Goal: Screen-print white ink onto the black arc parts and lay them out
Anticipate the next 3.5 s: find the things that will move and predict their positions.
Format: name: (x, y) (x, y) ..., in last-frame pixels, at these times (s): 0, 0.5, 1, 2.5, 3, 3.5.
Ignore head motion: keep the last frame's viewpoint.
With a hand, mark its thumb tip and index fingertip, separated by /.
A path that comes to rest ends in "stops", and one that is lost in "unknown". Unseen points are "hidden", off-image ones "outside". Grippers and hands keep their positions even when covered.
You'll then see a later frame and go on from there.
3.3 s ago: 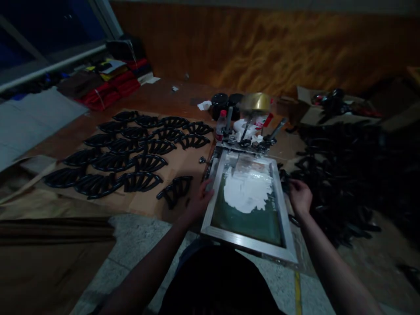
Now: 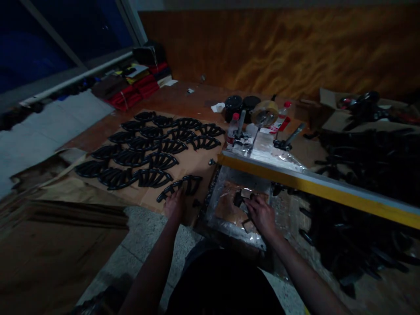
aluminium screen-printing frame with green mesh: (289, 173) (289, 173) (289, 173) (289, 173) (289, 173) (265, 204)
bunch of black arc parts: (180, 186) (182, 183) (181, 180) (194, 154) (193, 155) (200, 156)
left hand: (182, 196)/(181, 188) (195, 188)/(187, 183) (191, 187)/(186, 183) (204, 160)/(200, 156) (210, 155)/(210, 152) (220, 178)/(226, 177)
right hand: (248, 203)/(243, 200) (242, 203)/(238, 200) (192, 197)/(187, 192) (209, 200)/(204, 189) (235, 217)/(233, 201) unknown

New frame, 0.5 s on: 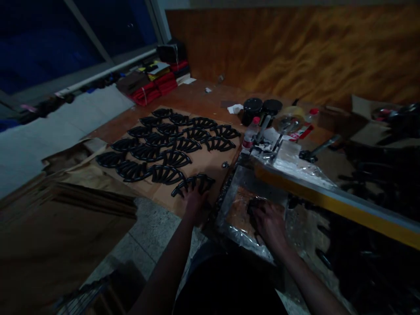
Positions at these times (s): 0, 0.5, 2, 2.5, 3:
aluminium screen-printing frame with green mesh: (315, 188) (315, 188) (315, 188) (315, 188) (292, 222)
bunch of black arc parts: (194, 184) (194, 181) (209, 155) (208, 156) (219, 161)
left hand: (207, 190)/(198, 184) (204, 189)/(198, 184) (218, 163)/(214, 158) (226, 159)/(225, 155) (238, 185)/(243, 185)
right hand: (256, 212)/(251, 209) (205, 200)/(200, 194) (221, 205)/(217, 193) (247, 226)/(246, 209) unknown

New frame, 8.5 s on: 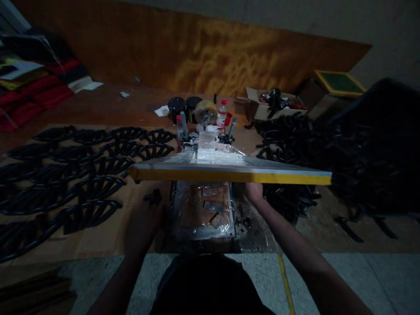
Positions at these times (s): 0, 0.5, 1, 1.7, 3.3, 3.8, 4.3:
aluminium screen-printing frame with green mesh: (224, 166) (224, 166) (219, 196) (213, 200) (229, 166) (229, 166) (217, 199)
small squeegee: (207, 144) (207, 144) (207, 144) (216, 209) (209, 143) stops
black arc part: hidden (225, 188) hidden hidden hidden hidden (128, 218)
right hand: (239, 183)/(240, 177) (235, 194)/(226, 185) (237, 187)/(233, 192) (218, 208)/(212, 210) (249, 181)/(249, 174) (218, 196)/(211, 193) (241, 177)/(238, 182)

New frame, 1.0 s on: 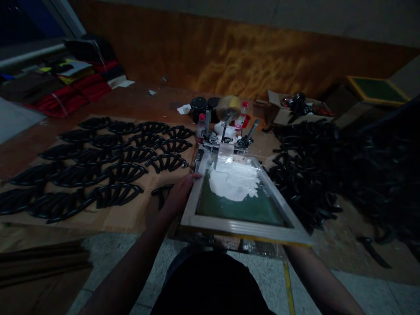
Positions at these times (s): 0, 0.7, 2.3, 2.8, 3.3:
aluminium screen-printing frame with green mesh: (238, 192) (227, 197) (250, 164) (250, 164) (233, 196)
small squeegee: (226, 155) (229, 206) (229, 142) stops
left hand: (192, 176)/(201, 178) (200, 198)/(198, 190) unknown
right hand: (253, 187)/(247, 192) (232, 205)/(226, 207) (263, 184)/(264, 178) (232, 194)/(226, 191) (257, 179)/(254, 183)

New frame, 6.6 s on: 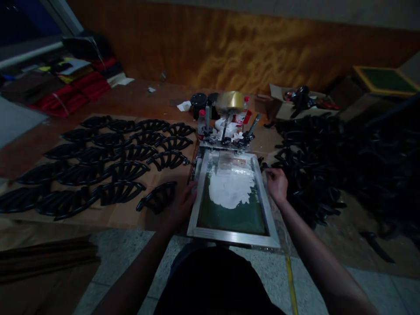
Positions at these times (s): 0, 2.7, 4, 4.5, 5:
aluminium screen-printing frame with green mesh: (232, 193) (246, 156) stops
black arc part: (267, 171) hidden (221, 191) stops
bunch of black arc parts: hidden hidden (94, 185) (170, 178) (163, 177)
left hand: (195, 190)/(197, 183) (150, 209)/(144, 210) (63, 213)/(89, 193) (170, 195)/(170, 184) (171, 189)/(168, 178)

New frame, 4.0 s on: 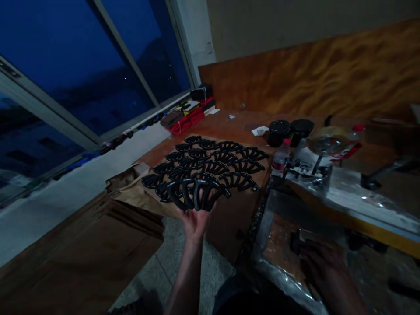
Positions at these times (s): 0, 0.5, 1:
bunch of black arc parts: (195, 192) (238, 202) (230, 197)
left hand: (177, 206)/(191, 197) (236, 220)/(237, 207) (236, 212)/(234, 199)
right hand: (304, 257)/(298, 251) (308, 259)/(300, 254) (301, 253)/(293, 242)

